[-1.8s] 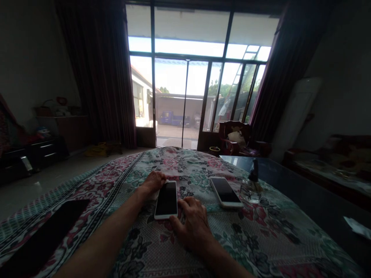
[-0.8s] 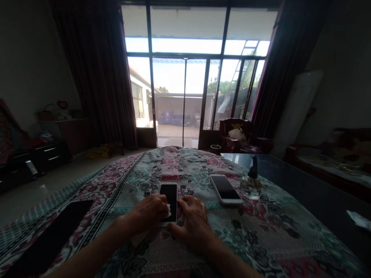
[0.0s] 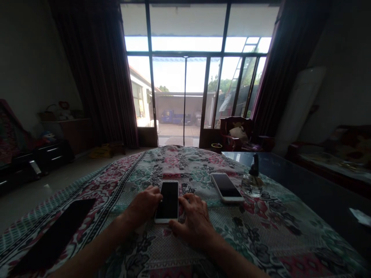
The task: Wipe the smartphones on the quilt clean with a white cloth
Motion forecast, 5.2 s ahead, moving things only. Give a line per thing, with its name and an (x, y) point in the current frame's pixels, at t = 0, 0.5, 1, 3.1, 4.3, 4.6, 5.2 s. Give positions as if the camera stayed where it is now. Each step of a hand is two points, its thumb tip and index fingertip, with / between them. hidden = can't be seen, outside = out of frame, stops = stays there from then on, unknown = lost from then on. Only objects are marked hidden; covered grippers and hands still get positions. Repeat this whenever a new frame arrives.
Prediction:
small white cloth: (160, 198) (166, 203) (168, 185) (169, 191) (173, 202) (171, 193) (178, 184)
left hand: (160, 198)/(159, 206) (166, 205)/(164, 212) (169, 184)/(167, 191) (169, 193)/(172, 198) (173, 210)/(175, 212) (169, 196)/(171, 205) (173, 189)/(177, 193)
right hand: (171, 222)/(176, 202) (172, 222)/(176, 204) (172, 220)/(176, 204) (173, 220)/(176, 205) (177, 218)/(179, 208) (175, 216)/(177, 205) (175, 216)/(174, 206)

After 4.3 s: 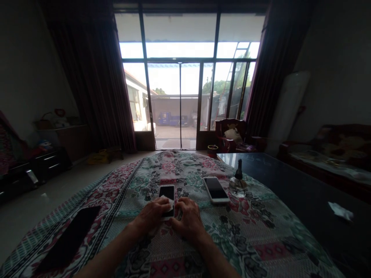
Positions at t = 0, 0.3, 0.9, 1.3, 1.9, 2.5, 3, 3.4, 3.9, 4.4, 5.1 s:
small white cloth: (170, 205) (168, 197) (174, 189) (167, 187) (163, 208) (166, 189) (165, 210) (168, 204) (169, 213) (167, 212) (163, 196)
left hand: (170, 212)/(171, 214) (166, 200)/(168, 207) (170, 193)/(173, 196) (165, 188)/(168, 193) (160, 214)/(165, 217) (163, 194)/(166, 198) (163, 218)/(164, 224) (166, 208)/(165, 216) (168, 223)/(165, 228) (165, 218)/(162, 228) (159, 199)/(161, 206)

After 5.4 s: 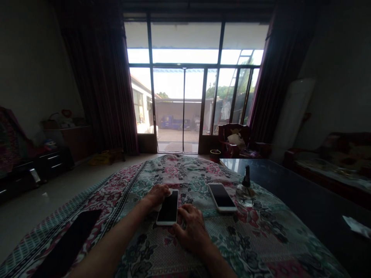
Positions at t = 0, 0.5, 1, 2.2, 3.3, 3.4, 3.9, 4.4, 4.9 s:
white smartphone with black screen: (169, 207) (169, 207) (170, 206) (169, 207) (166, 211) (166, 211) (166, 211) (160, 209) (154, 219)
small white cloth: (169, 192) (175, 192) (178, 208) hidden (166, 212) (164, 210) (151, 214) (165, 201) (171, 201)
left hand: (170, 193)/(170, 197) (172, 197)/(174, 201) (177, 220)/(178, 218) unknown
right hand: (176, 225)/(175, 214) (178, 224)/(176, 212) (180, 225)/(178, 212) (176, 222)/(176, 212) (180, 219)/(175, 215) (178, 217)/(172, 212) (160, 220)/(156, 215) (170, 207)/(168, 205) (179, 207)/(173, 202)

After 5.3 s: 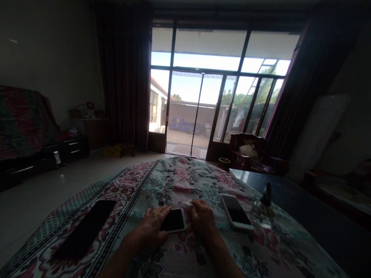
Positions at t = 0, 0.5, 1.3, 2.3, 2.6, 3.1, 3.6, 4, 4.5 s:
small white cloth: (190, 209) (179, 214) (181, 217) (182, 215) (181, 213) (183, 227) (182, 213) (185, 224) (181, 212)
left hand: (163, 235)/(173, 209) (172, 232)/(172, 212) (172, 234)/(171, 217) stops
right hand: (193, 206)/(187, 204) (182, 212)/(179, 215) (184, 216)/(184, 223) (183, 217)/(184, 223) (182, 211)/(183, 217) (186, 230)/(187, 238) (183, 213)/(185, 220) (185, 229)/(188, 237) (182, 211)/(184, 217)

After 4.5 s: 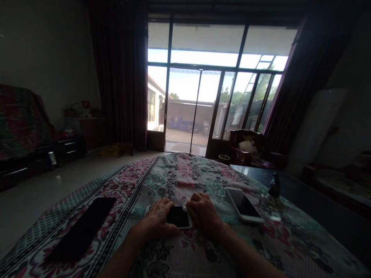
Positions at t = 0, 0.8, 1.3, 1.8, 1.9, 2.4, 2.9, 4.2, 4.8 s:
small white cloth: (186, 207) (184, 209) (188, 220) (185, 211) (186, 210) (187, 208) (187, 210) (186, 211) (187, 220)
right hand: (187, 206)/(189, 212) (187, 206)/(189, 212) (193, 220)/(195, 228) (188, 210)/(189, 217) (188, 209)/(189, 215) (190, 209)/(189, 214) (190, 212)/(190, 216) (189, 211)/(188, 214) (192, 222)/(191, 222)

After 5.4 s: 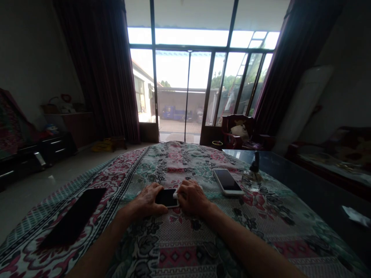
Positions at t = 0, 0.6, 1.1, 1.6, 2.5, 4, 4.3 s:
white smartphone with black screen: (161, 198) (161, 198) (161, 198) (160, 199) (177, 196) stops
small white cloth: (176, 195) (177, 192) (177, 199) (175, 190) (191, 183) (184, 183) (170, 187)
right hand: (179, 194)/(179, 196) (179, 191)/(179, 195) (181, 201)/(179, 202) (177, 189)/(176, 192) (194, 183)/(191, 187) (186, 185)/(185, 187) (172, 185)/(172, 188)

